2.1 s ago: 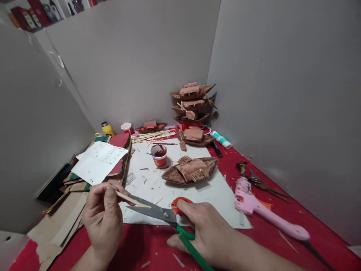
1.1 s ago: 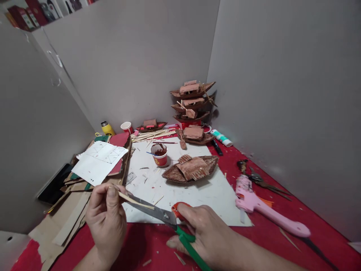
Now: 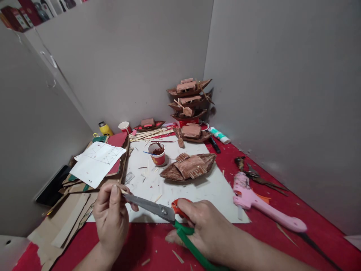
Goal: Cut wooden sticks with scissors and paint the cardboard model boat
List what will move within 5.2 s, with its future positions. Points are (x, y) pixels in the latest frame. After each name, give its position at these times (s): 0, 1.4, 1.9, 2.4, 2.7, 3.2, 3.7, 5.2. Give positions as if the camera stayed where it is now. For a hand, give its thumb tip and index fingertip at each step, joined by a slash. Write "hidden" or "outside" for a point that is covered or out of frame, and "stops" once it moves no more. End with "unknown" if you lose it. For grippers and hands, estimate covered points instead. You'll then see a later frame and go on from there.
scissors with green and orange handles: (171, 216) (181, 197) (198, 179) (186, 197) (189, 190) (172, 197) (167, 201) (172, 204)
thin wooden stick: (125, 193) (141, 186) (179, 197) (180, 208) (163, 194) (134, 175) (128, 178) (128, 185)
left hand: (116, 187)/(123, 192) (124, 179)/(127, 181) (160, 202)/(159, 205) (176, 219)/(174, 226) (159, 201)/(157, 205) (141, 188)/(137, 178) (140, 189)/(130, 172) (124, 182)/(125, 186)
right hand: (168, 233)/(184, 223) (172, 213)/(184, 210) (181, 195)/(184, 215) (175, 216)/(181, 216) (177, 208)/(182, 204) (166, 222)/(181, 207) (166, 229)/(179, 206) (171, 215)/(182, 208)

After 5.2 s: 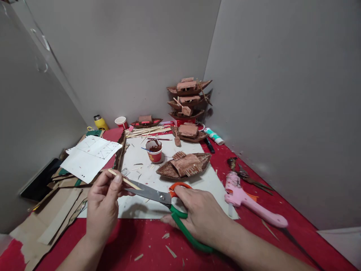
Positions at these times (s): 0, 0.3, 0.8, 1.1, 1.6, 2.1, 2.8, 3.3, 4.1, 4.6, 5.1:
scissors with green and orange handles: (168, 200) (167, 198) (168, 197) (167, 198) (169, 199) (169, 200) (169, 199) (168, 202) (167, 204) (168, 205) (166, 207)
left hand: (121, 177)/(122, 181) (122, 177)/(124, 177) (122, 178)/(122, 174) (121, 177)/(119, 174) (122, 176)/(120, 174) (122, 175)/(120, 175) (115, 173)/(115, 174) (115, 172)/(115, 175) (116, 174)/(117, 176) stops
right hand: (166, 212)/(177, 204) (166, 212)/(176, 203) (167, 207)/(178, 202) (166, 209)/(177, 201) (167, 210)/(177, 202) (169, 211)/(178, 205) (168, 211)/(177, 204) (167, 215)/(179, 209) (163, 221)/(177, 213) (166, 219)/(179, 213) (163, 223)/(178, 217)

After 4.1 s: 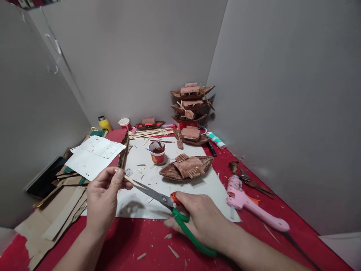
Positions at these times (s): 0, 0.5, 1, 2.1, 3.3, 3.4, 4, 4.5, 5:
thin wooden stick: (130, 181) (135, 183) (134, 184) (141, 190) (136, 182) stops
right hand: (167, 220)/(180, 212) (169, 218)/(182, 213) (166, 222)/(181, 217) (166, 229)/(187, 223) (171, 217)/(182, 209) (170, 216)/(182, 209) (170, 215)/(180, 205) (170, 214)/(182, 207) (169, 216)/(182, 211)

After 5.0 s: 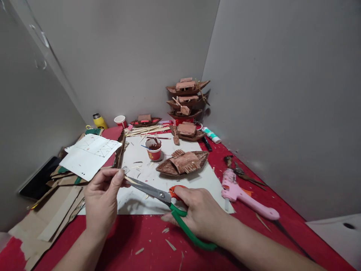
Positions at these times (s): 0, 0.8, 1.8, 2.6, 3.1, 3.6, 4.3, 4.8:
scissors with green and orange handles: (168, 199) (168, 200) (167, 204) (167, 198) (168, 198) (161, 205) (159, 212) (159, 212)
thin wooden stick: (130, 181) (135, 181) (140, 184) (140, 181) (148, 193) (130, 186) (158, 204) (160, 196)
left hand: (123, 173)/(121, 172) (124, 173)/(123, 175) (124, 176)/(125, 177) (128, 176)/(126, 176) (127, 176)/(127, 175) (116, 167)/(116, 171) (147, 180)/(146, 187) (154, 185)/(158, 188)
right hand: (165, 212)/(178, 206) (164, 215)/(179, 210) (163, 221)/(180, 216) (164, 214)/(177, 207) (164, 213)/(179, 208) (172, 213)/(173, 209) (163, 211)/(170, 222) (161, 211)/(167, 220)

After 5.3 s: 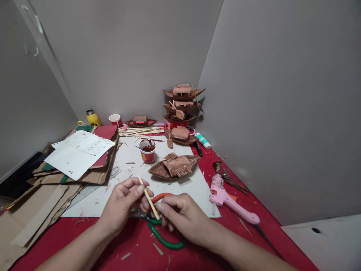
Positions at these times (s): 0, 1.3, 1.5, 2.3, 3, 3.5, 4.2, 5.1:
scissors with green and orange handles: (148, 215) (154, 201) (166, 194) (159, 198) stops
thin wooden stick: (149, 198) (91, 178) (86, 179) (107, 178) (107, 180) (106, 180) (109, 179) (108, 179)
left hand: (145, 186)/(148, 186) (86, 173)/(87, 170) (81, 173)/(83, 171) (105, 177)/(106, 173) (105, 178)/(107, 175) (104, 178)/(106, 175) (106, 177)/(109, 175) (106, 176)/(110, 175)
right hand: (156, 205)/(163, 222) (157, 214)/(162, 210) (163, 208)/(164, 189) (158, 215)/(167, 204) (157, 212)/(168, 203) (157, 211)/(165, 199) (159, 211)/(166, 201) (159, 208)/(167, 202)

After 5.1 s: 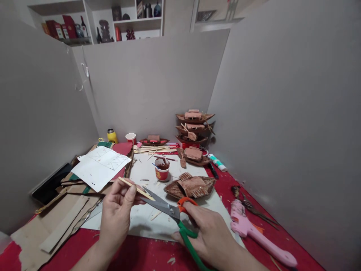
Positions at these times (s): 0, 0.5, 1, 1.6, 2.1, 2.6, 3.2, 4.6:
left hand: (135, 186)/(136, 186) (136, 187)/(136, 186) (136, 186)/(137, 183) (136, 187)/(137, 185) (137, 186)/(136, 184) (135, 185)/(135, 184) (140, 188)/(139, 186) (142, 188)/(137, 186)

